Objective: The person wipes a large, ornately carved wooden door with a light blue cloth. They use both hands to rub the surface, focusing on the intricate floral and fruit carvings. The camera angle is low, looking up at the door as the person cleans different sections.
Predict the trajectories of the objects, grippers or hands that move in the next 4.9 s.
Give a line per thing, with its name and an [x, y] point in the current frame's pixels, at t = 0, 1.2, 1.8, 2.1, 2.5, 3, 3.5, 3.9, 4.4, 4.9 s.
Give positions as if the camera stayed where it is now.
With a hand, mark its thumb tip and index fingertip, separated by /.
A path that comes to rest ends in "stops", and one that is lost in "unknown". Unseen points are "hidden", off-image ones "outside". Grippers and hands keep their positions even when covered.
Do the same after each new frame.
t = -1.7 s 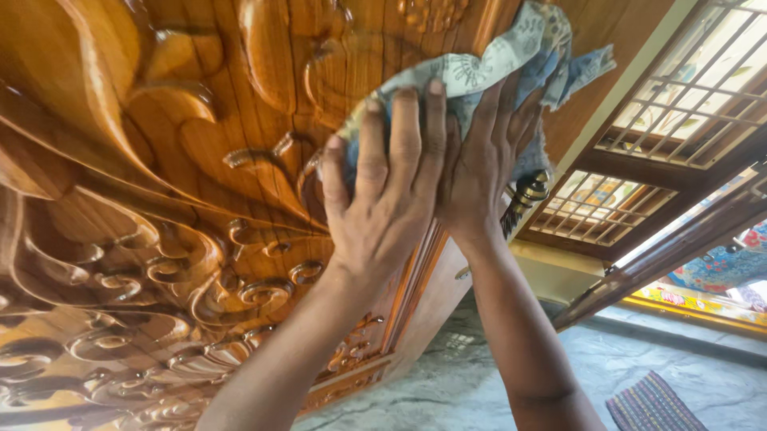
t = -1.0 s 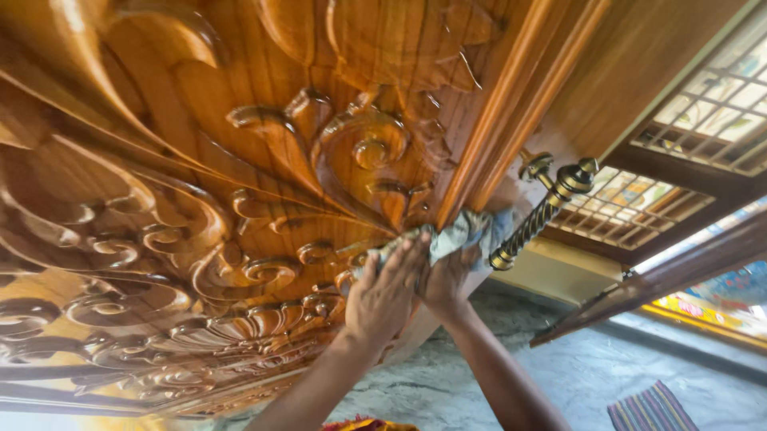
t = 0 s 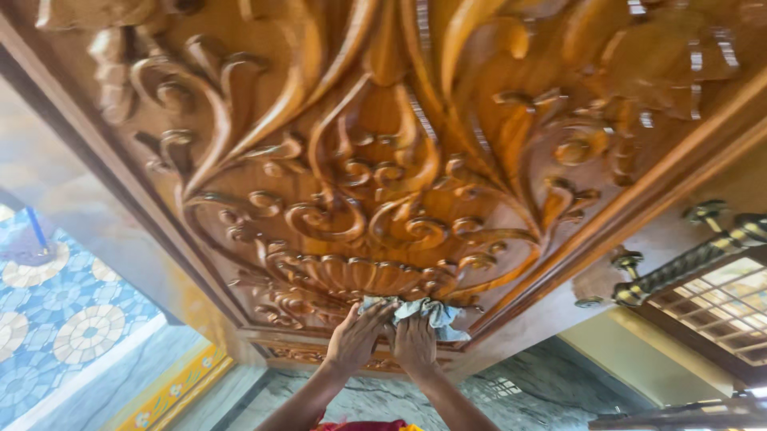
light blue cloth: [413, 315] [55, 12] outside [50, 57] [171, 245] [218, 316] [246, 206] [285, 284] [328, 338] [379, 308]
left hand: [372, 341]/[389, 314] [59, 162]/outside outside outside [151, 256]/[137, 222] [198, 335]/[204, 305] [221, 239]/[222, 204] [260, 313]/[268, 294] [301, 359]/[323, 338] [344, 329]/[350, 303]
right hand: [389, 329]/[405, 316] [77, 50]/outside outside [105, 124]/[120, 78] [185, 274]/[188, 248] [235, 331]/[236, 319] [254, 236]/[250, 209] [289, 297]/[291, 274] [329, 354]/[340, 345] [360, 317]/[388, 300]

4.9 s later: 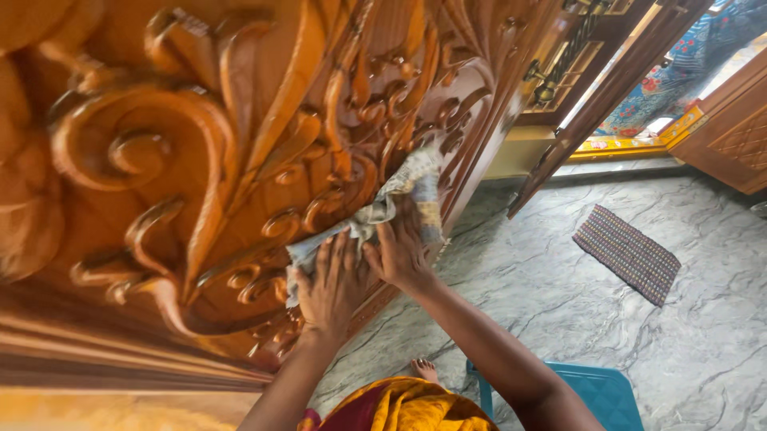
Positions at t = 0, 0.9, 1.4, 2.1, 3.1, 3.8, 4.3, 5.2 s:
light blue cloth: [374, 221] [387, 242] [392, 283] [423, 263] [334, 242] [357, 247] [423, 189] [402, 241]
left hand: [363, 261]/[348, 240] [376, 260]/[377, 238] [348, 288]/[340, 261] [373, 294]/[368, 288] [323, 274]/[303, 261] [361, 267]/[343, 262] [422, 219]/[410, 200] [402, 266]/[399, 250]
right hand: [366, 241]/[377, 208] [424, 232]/[444, 198] [451, 258]/[443, 228] [476, 235]/[472, 227] [336, 255]/[344, 230] [363, 245]/[361, 224] [437, 186]/[443, 157] [412, 252]/[411, 242]

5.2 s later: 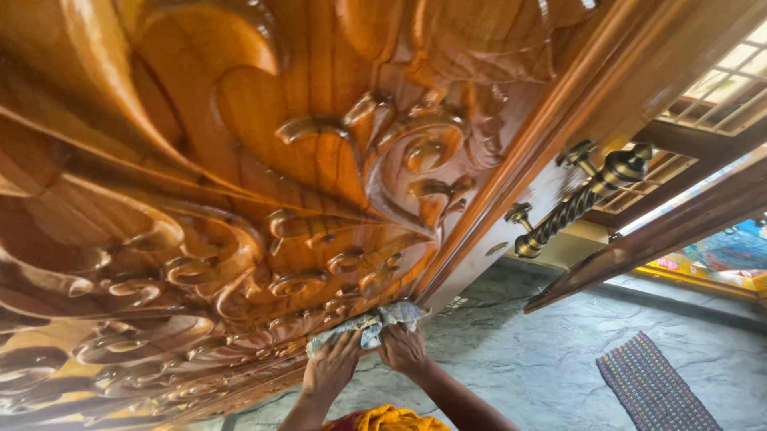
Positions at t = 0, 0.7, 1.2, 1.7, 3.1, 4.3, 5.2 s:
light blue cloth: [367, 326] [435, 261] [462, 264] [456, 276] [177, 385] outside outside
left hand: [357, 357]/[360, 336] [417, 312]/[426, 279] [456, 303]/[467, 270] [421, 316]/[439, 287] outside/[107, 425] unknown
right hand: [374, 343]/[377, 330] [435, 265]/[442, 242] [480, 254]/[506, 239] [453, 270]/[466, 255] [177, 410]/[195, 359] outside outside

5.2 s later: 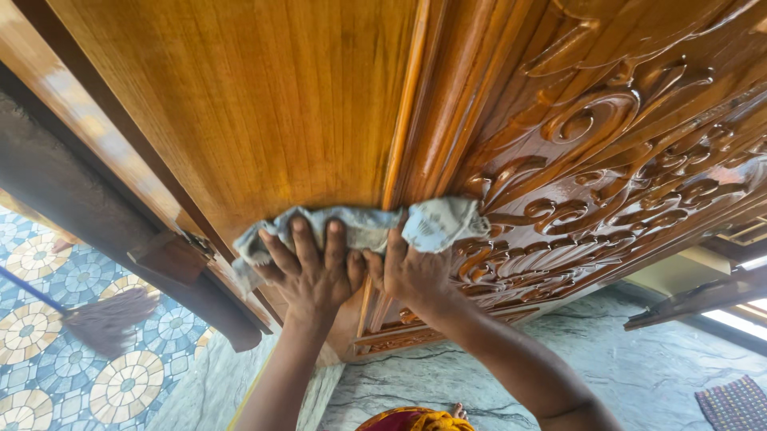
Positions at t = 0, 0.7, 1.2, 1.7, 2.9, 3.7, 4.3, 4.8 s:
light blue cloth: [362, 232] [381, 296] [451, 161] [585, 44] [498, 259] [712, 56] [527, 215] [487, 249]
left hand: [357, 252]/[334, 220] [378, 315]/[364, 289] [462, 197]/[447, 138] [570, 86]/[639, 20] [505, 298]/[499, 256] [689, 98]/[721, 28] [525, 230]/[538, 201] [487, 261]/[493, 242]
right hand: [368, 252]/[398, 214] [396, 315]/[392, 296] [465, 181]/[490, 151] [595, 101]/[660, 28] [528, 272]/[536, 266] [704, 104]/outside [528, 232]/[548, 204] [495, 261]/[501, 248]

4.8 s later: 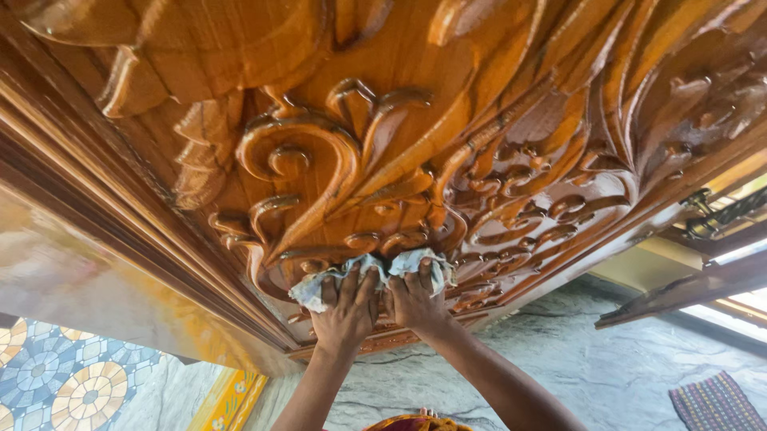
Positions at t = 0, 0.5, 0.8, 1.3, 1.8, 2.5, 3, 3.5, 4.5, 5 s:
light blue cloth: [374, 275] [391, 304] [427, 253] [536, 79] [465, 216] [466, 274] [679, 66] [582, 203] [751, 161] [677, 215]
left hand: [372, 289]/[373, 269] [377, 341]/[383, 309] [429, 297]/[429, 261] [522, 118]/[571, 52] [468, 239]/[488, 209] [451, 312]/[457, 281] [646, 131]/[688, 58] [570, 227]/[592, 194] [709, 212]/[747, 161] [662, 249]/[693, 212]
right hand: [388, 287]/[393, 273] [406, 333]/[402, 308] [476, 260]/[498, 253] [539, 116]/[579, 61] [478, 240]/[498, 207] [483, 287]/[490, 272] [714, 83]/outside [609, 215]/[608, 197] outside [681, 219]/[745, 191]

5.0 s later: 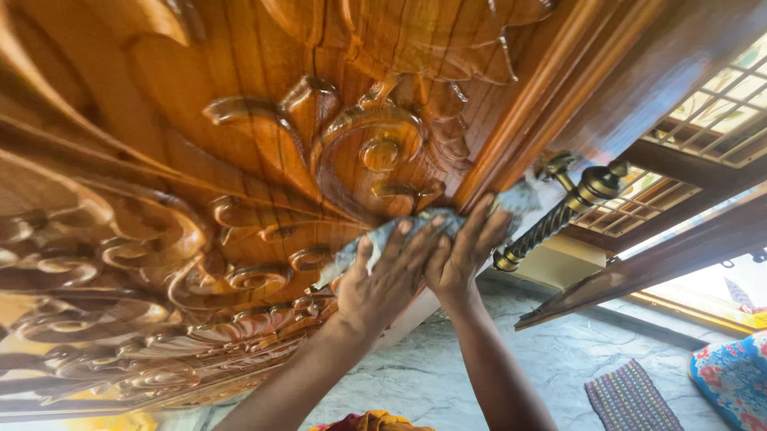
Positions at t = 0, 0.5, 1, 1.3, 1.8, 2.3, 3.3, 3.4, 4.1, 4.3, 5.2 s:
light blue cloth: [437, 233] [398, 317] [393, 323] [349, 336] [226, 381] [40, 380] outside outside [127, 405] [146, 384] outside
left hand: [433, 269]/[444, 231] [383, 340]/[391, 314] [374, 350]/[391, 321] [331, 367]/[341, 338] [206, 415]/[212, 384] [39, 424]/[3, 390] outside outside [128, 430]/[124, 401] [131, 411]/[124, 383] outside
right hand: [444, 237]/[486, 205] [398, 317]/[424, 292] [399, 325]/[429, 302] [351, 339]/[385, 314] [215, 389]/[245, 355] [36, 413]/[13, 374] outside outside [136, 418]/[101, 411] [172, 395]/[158, 376] [43, 245]/[47, 157]

